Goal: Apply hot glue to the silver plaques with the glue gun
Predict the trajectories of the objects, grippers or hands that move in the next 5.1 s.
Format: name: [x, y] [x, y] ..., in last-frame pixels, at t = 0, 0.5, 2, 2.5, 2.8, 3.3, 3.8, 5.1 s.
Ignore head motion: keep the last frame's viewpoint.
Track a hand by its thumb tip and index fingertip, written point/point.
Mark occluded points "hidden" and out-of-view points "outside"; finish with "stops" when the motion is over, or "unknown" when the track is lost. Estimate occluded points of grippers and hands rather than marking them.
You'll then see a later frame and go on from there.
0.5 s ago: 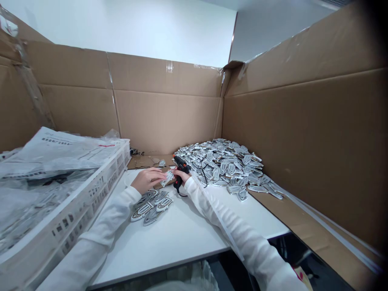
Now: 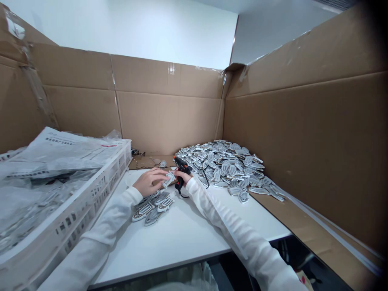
black and orange hot glue gun: [182, 167] [182, 163] [174, 170] [174, 171] [174, 171] [173, 171] [182, 164] [175, 172]
silver plaque: [169, 179] [163, 171] [158, 167] stops
left hand: [164, 181]/[170, 179] [165, 173]/[163, 166] [163, 168]/[161, 164] stops
right hand: [172, 171]/[176, 171] [172, 167]/[175, 168] [170, 172]/[174, 181] [170, 172]/[174, 181] [170, 172]/[175, 182] [170, 173]/[174, 182] [176, 165]/[177, 172] [172, 173]/[170, 175]

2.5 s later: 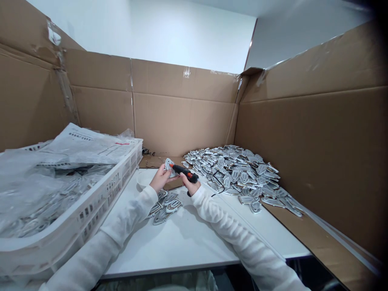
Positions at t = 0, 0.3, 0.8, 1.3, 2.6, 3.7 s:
black and orange hot glue gun: [185, 172] [185, 172] [184, 172] [193, 166] [185, 174] [185, 173]
right hand: [181, 173]/[184, 183] [181, 173]/[185, 184] [180, 174]/[184, 183] [187, 167]/[187, 174] [183, 175]/[180, 176] [182, 175]/[182, 182]

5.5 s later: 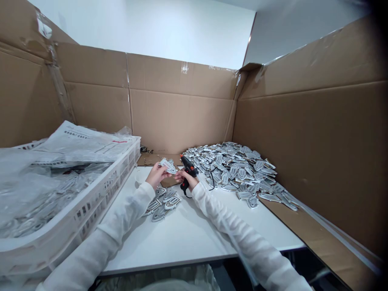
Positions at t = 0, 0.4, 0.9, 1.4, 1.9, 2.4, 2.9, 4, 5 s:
black and orange hot glue gun: [188, 166] [187, 166] [183, 168] [179, 171] [176, 173] [188, 166] [185, 167] [188, 166] [181, 169]
silver plaque: hidden hidden hidden hidden [165, 183] [174, 174] [171, 174] [173, 173] [167, 165]
left hand: [169, 166]/[166, 165] [170, 167]/[169, 165] [165, 192]/[168, 190] [164, 188]/[167, 188] [168, 179]/[169, 177] [150, 181]/[149, 180] [154, 170]/[152, 170] [174, 175]/[175, 168] [172, 166]/[168, 163]

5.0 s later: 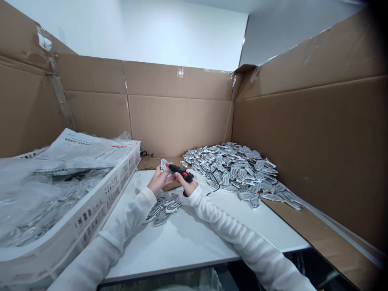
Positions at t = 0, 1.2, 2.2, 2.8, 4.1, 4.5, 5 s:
black and orange hot glue gun: [181, 172] [182, 172] [182, 172] [183, 172] [194, 166] [187, 168] [183, 172]
left hand: [171, 170]/[167, 166] [172, 170]/[168, 166] [173, 169]/[168, 165] [173, 170]/[168, 166] [167, 169]/[163, 169] [163, 163]/[161, 165] [165, 168]/[164, 165]
right hand: [176, 173]/[176, 178] [178, 173]/[178, 180] [178, 172]/[178, 180] [178, 173]/[179, 181] [190, 163]/[188, 169] [183, 169]/[181, 175] [178, 174]/[177, 176]

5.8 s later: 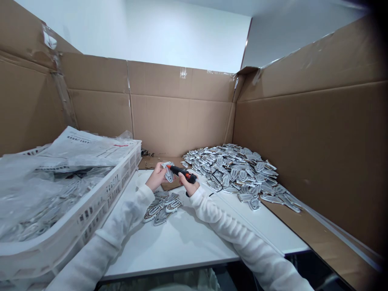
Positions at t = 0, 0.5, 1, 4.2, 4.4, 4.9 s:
black and orange hot glue gun: [183, 173] [183, 173] [184, 172] [189, 170] stops
left hand: [168, 169]/[168, 166] [168, 169]/[168, 165] [168, 168]/[168, 166] [176, 177]/[171, 179] [179, 177]/[174, 181] [178, 178]/[173, 183]

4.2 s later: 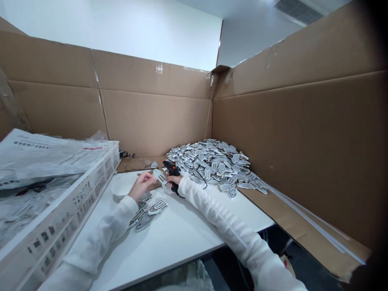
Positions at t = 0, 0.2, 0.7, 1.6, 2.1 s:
silver plaque: [160, 177] [157, 173] [154, 176] [152, 175] [147, 172]
left hand: [158, 178]/[152, 181] [160, 178]/[156, 182] [159, 178]/[155, 184] [158, 178]/[151, 184] [153, 173]/[151, 173]

